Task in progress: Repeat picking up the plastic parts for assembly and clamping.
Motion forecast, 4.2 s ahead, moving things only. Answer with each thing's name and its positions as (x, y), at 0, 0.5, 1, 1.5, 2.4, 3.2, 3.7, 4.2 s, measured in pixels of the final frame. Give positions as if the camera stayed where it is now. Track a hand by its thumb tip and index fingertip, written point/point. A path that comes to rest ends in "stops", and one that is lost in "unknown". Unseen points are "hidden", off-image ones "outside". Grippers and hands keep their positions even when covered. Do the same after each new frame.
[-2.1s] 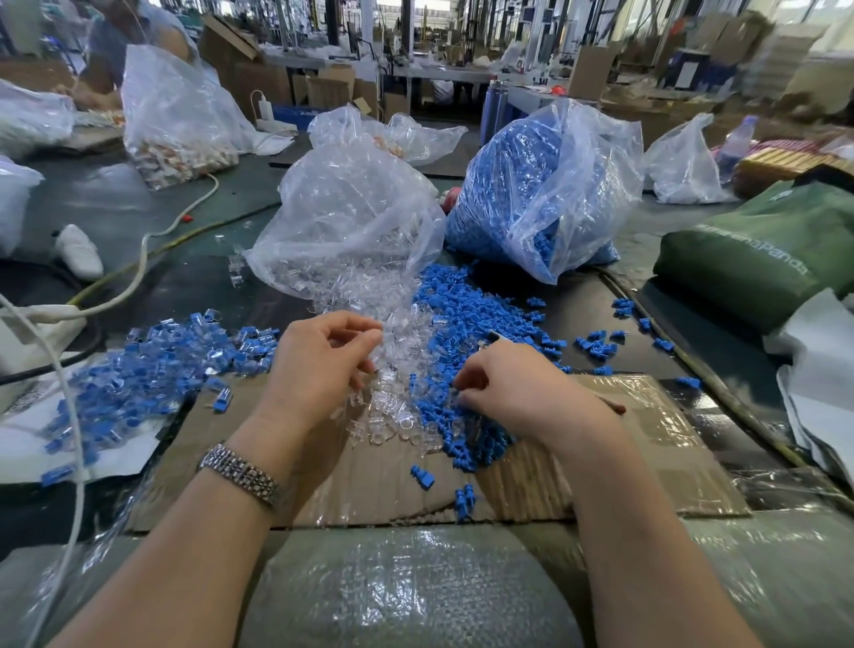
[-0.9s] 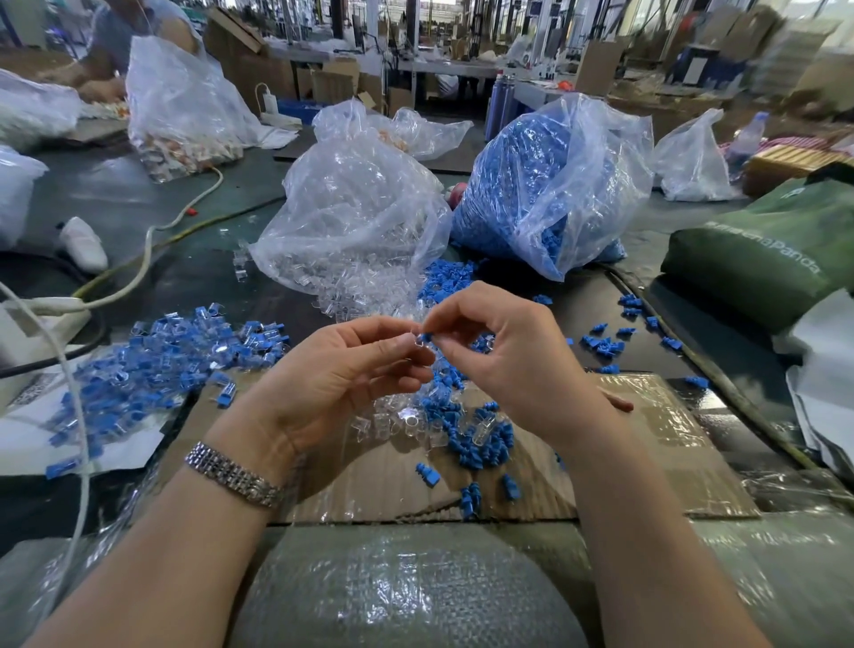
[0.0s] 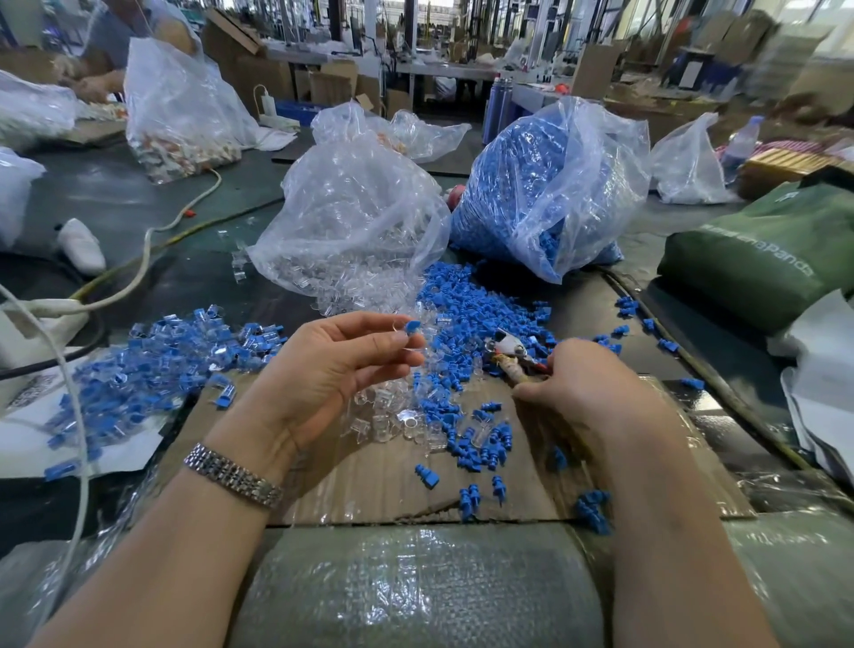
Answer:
metal pliers with taped handle: (520, 369) (480, 343) (442, 349) (438, 349) (520, 358) hidden hidden (619, 408)
clear plastic cap: (402, 329) (380, 307) (386, 310) (385, 306) hidden hidden hidden hidden
small blue plastic insert: (412, 326) (387, 299) (390, 303) (388, 301) hidden hidden hidden hidden
clear plastic cap: hidden hidden hidden hidden (369, 393) (407, 350) (416, 341) (420, 334)
left hand: (398, 344)/(410, 331) (379, 316)/(388, 300) (388, 317)/(390, 297) (382, 315)/(385, 295) (364, 401)/(374, 392) (398, 367)/(403, 352) (412, 363)/(417, 336) (415, 361)/(418, 341)
right hand: (510, 389)/(554, 398) (469, 361)/(469, 379) (426, 364)/(444, 397) (410, 349)/(438, 379) (494, 375)/(514, 355) (491, 371)/(484, 379) (440, 342)/(439, 329) (434, 340)/(436, 323)

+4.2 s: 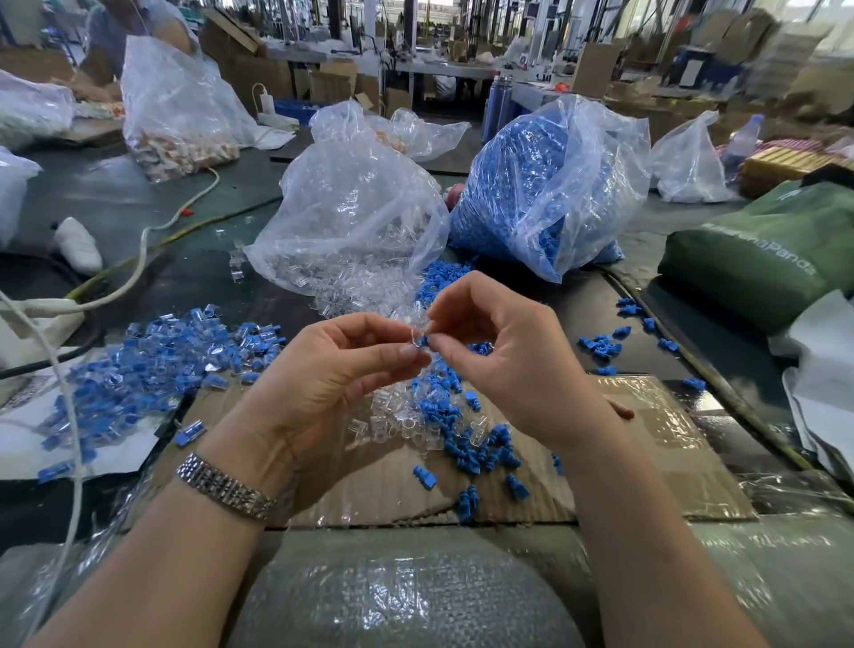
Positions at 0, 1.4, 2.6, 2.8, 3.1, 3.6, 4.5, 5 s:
metal pliers with taped handle: (619, 409) (520, 322) (489, 329) (540, 342) (523, 366) hidden hidden (613, 408)
clear plastic cap: (418, 334) (379, 309) (341, 315) hidden hidden hidden hidden hidden
small blue plastic insert: (423, 342) (383, 300) (344, 308) hidden hidden hidden hidden hidden
clear plastic cap: hidden hidden hidden hidden hidden (362, 357) (408, 338) (409, 324)
small blue plastic insert: hidden hidden hidden hidden hidden hidden (441, 322) (420, 330)
left hand: (413, 361)/(416, 341) (376, 323)/(378, 303) (342, 321)/(341, 312) (266, 333)/(269, 321) (352, 341)/(355, 334) (352, 358)/(359, 354) (398, 343)/(415, 325) (404, 339)/(423, 326)
right hand: (432, 340)/(434, 323) (491, 339)/(504, 368) (453, 342)/(483, 361) (535, 360)/(560, 369) (512, 381)/(545, 387) (459, 389)/(469, 385) (453, 324)/(449, 322) (431, 331)/(426, 326)

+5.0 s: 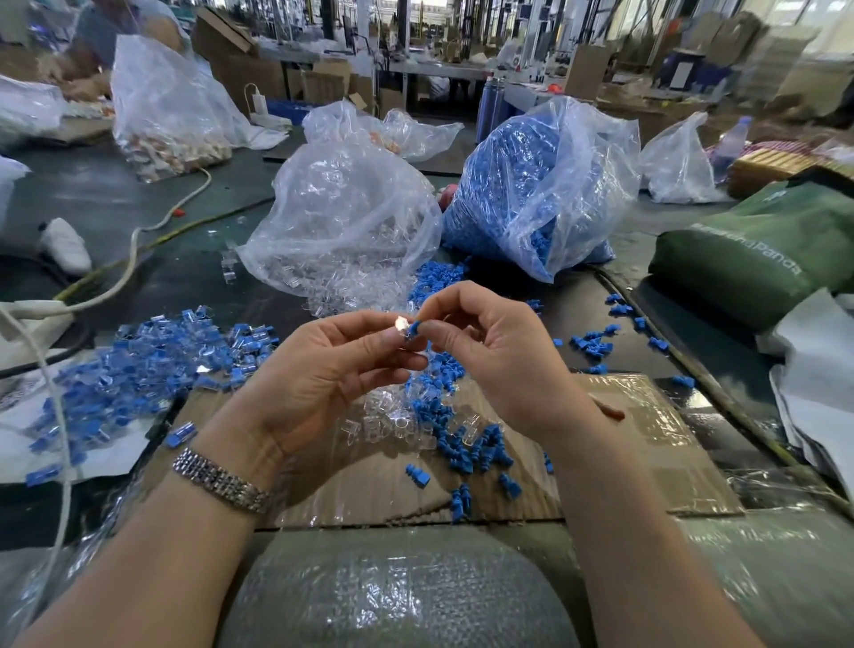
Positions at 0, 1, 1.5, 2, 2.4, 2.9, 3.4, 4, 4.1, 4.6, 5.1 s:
metal pliers with taped handle: (603, 406) (509, 368) (457, 350) (427, 353) (421, 348) (522, 349) (601, 411) stops
clear plastic cap: (402, 325) (382, 319) (370, 306) (381, 315) (378, 310) hidden hidden hidden hidden hidden hidden
small blue plastic insert: (412, 330) (390, 313) (381, 301) (385, 308) (379, 304) hidden hidden hidden hidden hidden hidden
clear plastic cap: hidden hidden hidden hidden hidden hidden (361, 364) (362, 352) (372, 347) (387, 324) (391, 331)
small blue plastic insert: hidden hidden hidden hidden hidden hidden hidden hidden (461, 346) (405, 321) (399, 339)
left hand: (397, 340)/(416, 326) (379, 330)/(386, 316) (374, 320)/(379, 301) (383, 326)/(385, 311) (377, 320)/(381, 304) (299, 336)/(313, 317) (364, 366)/(356, 356) (358, 359)/(363, 344) (366, 358)/(372, 340) (371, 326)/(385, 324) (388, 346)/(404, 338)
right hand: (424, 331)/(418, 326) (501, 385)/(537, 387) (435, 365)/(448, 391) (405, 358)/(418, 389) (389, 343)/(415, 389) (519, 369)/(545, 376) (450, 357)/(466, 355) (465, 361)/(467, 358) (458, 356)/(455, 346) (419, 324)/(414, 318) (408, 335)/(403, 332)

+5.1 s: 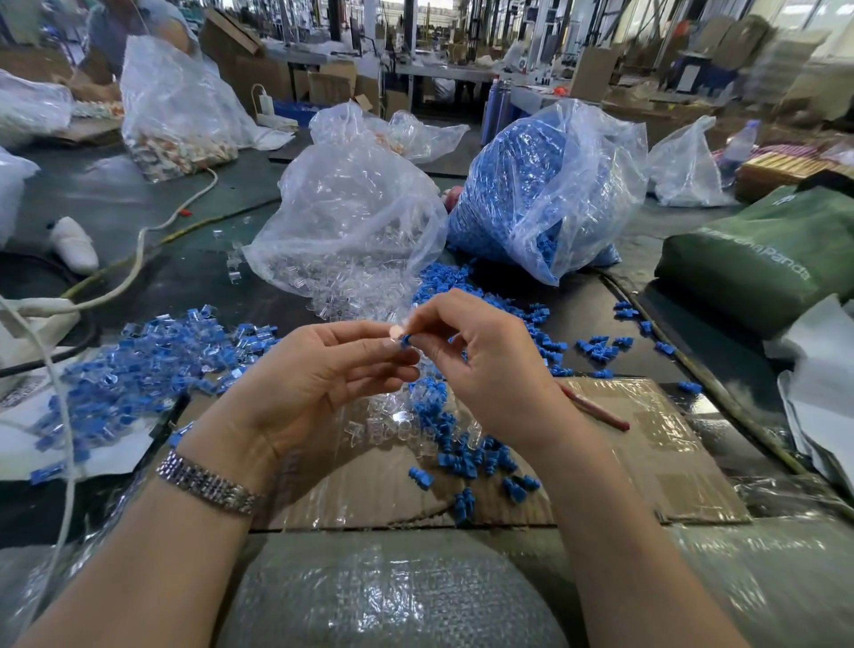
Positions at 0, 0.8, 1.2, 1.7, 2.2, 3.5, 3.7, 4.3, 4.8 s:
metal pliers with taped handle: (579, 401) (579, 401) (515, 375) (464, 358) (437, 362) (521, 354) stops
clear plastic cap: (396, 333) (396, 335) (388, 333) (372, 310) (384, 323) hidden hidden hidden hidden
small blue plastic insert: (404, 341) (407, 339) (395, 326) (377, 302) (388, 316) hidden hidden hidden hidden
clear plastic cap: hidden hidden hidden hidden hidden hidden hidden (367, 385) (406, 343)
left hand: (394, 348)/(409, 341) (397, 355)/(406, 335) (385, 346)/(394, 330) (373, 326)/(378, 307) (382, 333)/(390, 315) (365, 394)/(375, 377) (373, 387)/(379, 379) (366, 393)/(372, 378) (395, 358)/(397, 343)
right hand: (413, 338)/(409, 334) (415, 341)/(413, 323) (504, 397)/(550, 403) (453, 384)/(453, 399) (420, 378)/(432, 407) (480, 447)/(484, 434) (477, 433)/(478, 429) (460, 368)/(464, 371) (427, 340)/(428, 338)

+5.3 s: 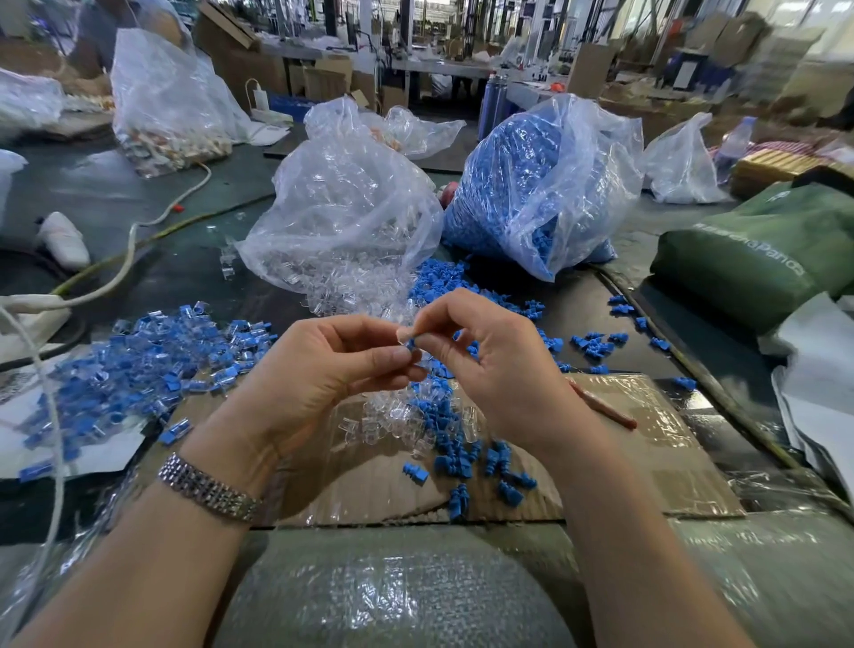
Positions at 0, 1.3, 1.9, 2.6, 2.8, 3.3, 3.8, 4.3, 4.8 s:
metal pliers with taped handle: (590, 399) (492, 349) (428, 359) (491, 327) (528, 354) (510, 364) (584, 406) stops
clear plastic cap: (404, 334) (373, 307) (382, 320) (286, 314) hidden hidden hidden hidden hidden
small blue plastic insert: (411, 343) (384, 301) (387, 312) (290, 309) hidden hidden hidden hidden hidden
clear plastic cap: hidden hidden hidden hidden hidden (369, 377) (367, 352) (395, 339) (399, 340)
left hand: (408, 360)/(416, 340) (371, 323)/(383, 309) (385, 331)/(392, 314) (291, 320)/(292, 306) (297, 338)/(312, 323) (370, 383)/(368, 376) (364, 361)/(364, 349) (381, 350)/(385, 334) (398, 356)/(394, 335)
right hand: (416, 342)/(414, 340) (461, 361)/(474, 384) (404, 370)/(420, 404) (457, 335)/(493, 363) (514, 367)/(545, 386) (483, 367)/(506, 357) (449, 386)/(434, 376) (446, 375)/(442, 374) (432, 331)/(431, 326)

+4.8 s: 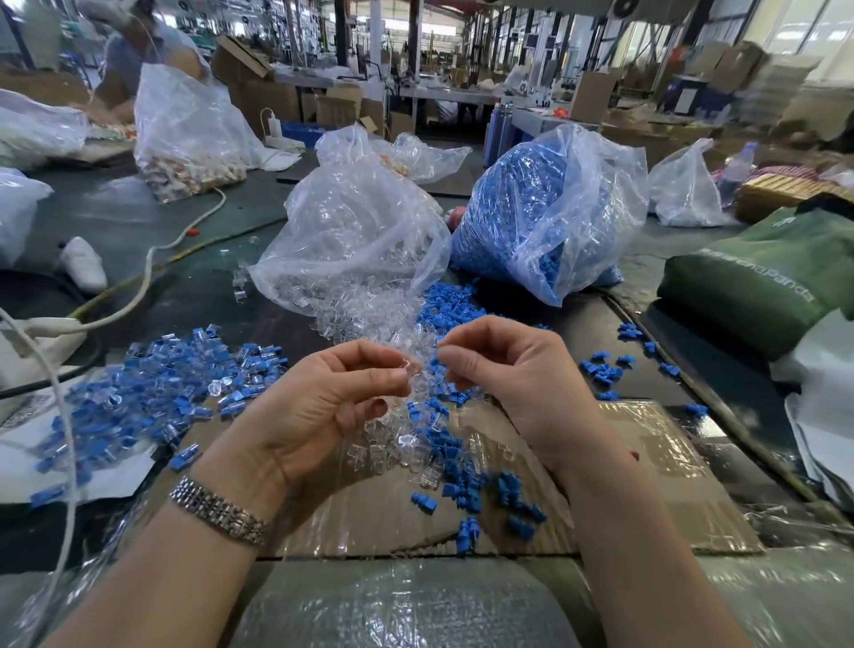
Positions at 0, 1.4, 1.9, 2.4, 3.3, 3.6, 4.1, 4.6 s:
metal pliers with taped handle: (594, 435) (594, 435) (526, 366) (431, 378) (475, 344) (526, 386) (620, 448) (620, 448)
clear plastic cap: (408, 367) (405, 363) (384, 340) (383, 336) (296, 343) hidden hidden hidden
small blue plastic insert: (436, 358) (417, 367) (389, 335) (386, 328) (300, 338) hidden hidden hidden
left hand: (407, 383)/(404, 362) (403, 386)/(416, 369) (382, 355)/(391, 338) (383, 350)/(390, 330) (302, 348)/(304, 336) (346, 400)/(361, 389) (376, 423)/(382, 418) (377, 413)/(381, 395)
right hand: (441, 358)/(440, 353) (477, 370)/(500, 339) (509, 377)/(539, 405) (418, 396)/(428, 410) (453, 344)/(490, 371) (515, 400)/(546, 409) (480, 375)/(465, 371) (456, 375)/(456, 383)

